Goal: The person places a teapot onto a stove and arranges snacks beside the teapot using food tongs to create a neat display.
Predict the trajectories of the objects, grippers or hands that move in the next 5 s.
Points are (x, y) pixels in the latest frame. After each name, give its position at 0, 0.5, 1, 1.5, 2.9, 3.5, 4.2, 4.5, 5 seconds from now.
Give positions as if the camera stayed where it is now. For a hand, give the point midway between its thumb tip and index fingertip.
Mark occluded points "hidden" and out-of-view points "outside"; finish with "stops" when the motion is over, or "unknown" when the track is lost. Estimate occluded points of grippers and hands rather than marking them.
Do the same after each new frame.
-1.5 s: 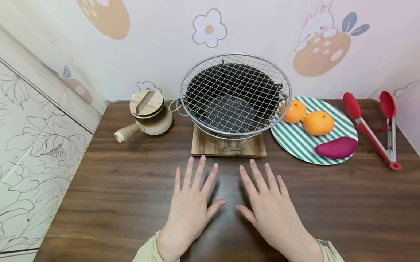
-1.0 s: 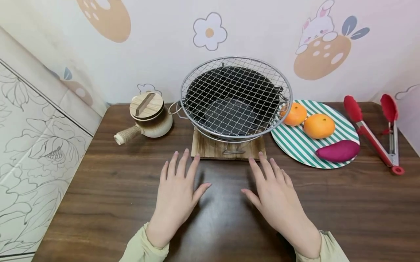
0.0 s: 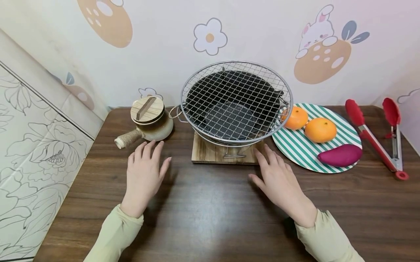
ceramic teapot with wooden lid: (152, 121) (152, 121) (152, 121) (152, 121) (153, 120) (154, 119) (145, 95) (146, 83) (154, 67)
left hand: (172, 150) (155, 142) (143, 134) (142, 131) (141, 136) (141, 133) (131, 109) (130, 98) (137, 84)
right hand: (260, 162) (260, 158) (260, 157) (259, 155) stops

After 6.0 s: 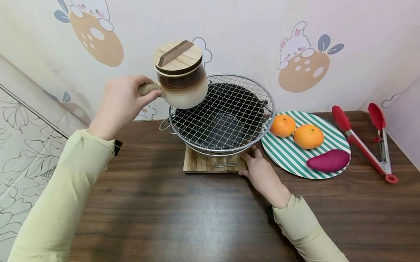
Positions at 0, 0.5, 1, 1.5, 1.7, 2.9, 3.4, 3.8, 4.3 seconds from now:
ceramic teapot with wooden lid: (181, 76) (199, 80) (201, 79) stops
left hand: (163, 89) (179, 91) (181, 89) (181, 87) (181, 87) (161, 138) (177, 157) (189, 160) (198, 159)

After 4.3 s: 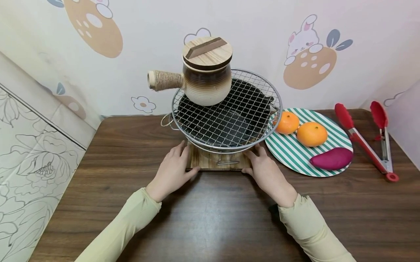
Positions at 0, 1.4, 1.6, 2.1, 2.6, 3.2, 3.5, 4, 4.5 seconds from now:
right hand: (249, 160) (262, 152) (277, 149) (313, 143) (350, 137) (375, 142) (386, 147) (393, 153) (396, 147)

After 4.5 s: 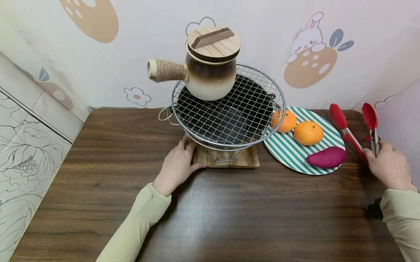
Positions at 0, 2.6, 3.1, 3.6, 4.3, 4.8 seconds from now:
red and steel food tongs: (364, 142) (391, 150) (402, 158) (395, 168) (378, 170) (372, 172)
right hand: (386, 147) (409, 158) (411, 164) (407, 171) (393, 176) (391, 178)

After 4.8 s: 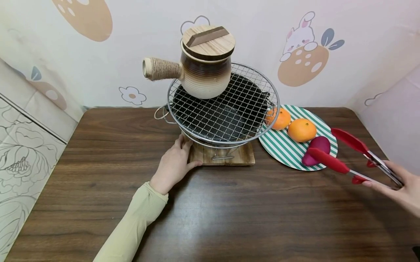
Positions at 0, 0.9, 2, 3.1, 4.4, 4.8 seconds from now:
red and steel food tongs: (361, 164) (345, 166) (342, 159) (313, 162) (334, 129) (335, 115)
purple sweet potato: (317, 150) (314, 149) (310, 144) (296, 151) (313, 115) (314, 99)
right hand: (380, 172) (376, 174) (362, 170) (336, 169) (356, 139) (358, 125)

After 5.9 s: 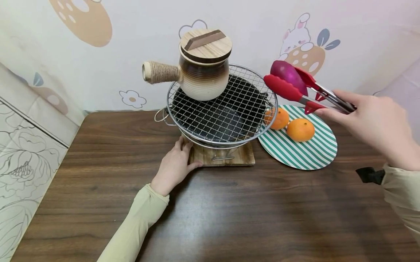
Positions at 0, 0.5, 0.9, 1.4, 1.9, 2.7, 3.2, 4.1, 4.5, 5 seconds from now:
red and steel food tongs: (309, 93) (288, 85) (278, 82) (270, 84) (269, 85) (289, 80) (326, 89) (342, 117) (337, 124) (332, 133)
purple sweet potato: (289, 78) (268, 71) (260, 70) (253, 74) (252, 78) (251, 81) stops
right hand: (331, 101) (308, 91) (299, 85) (291, 86) (291, 87) (310, 91) (350, 100) (363, 129) (358, 136) (353, 143)

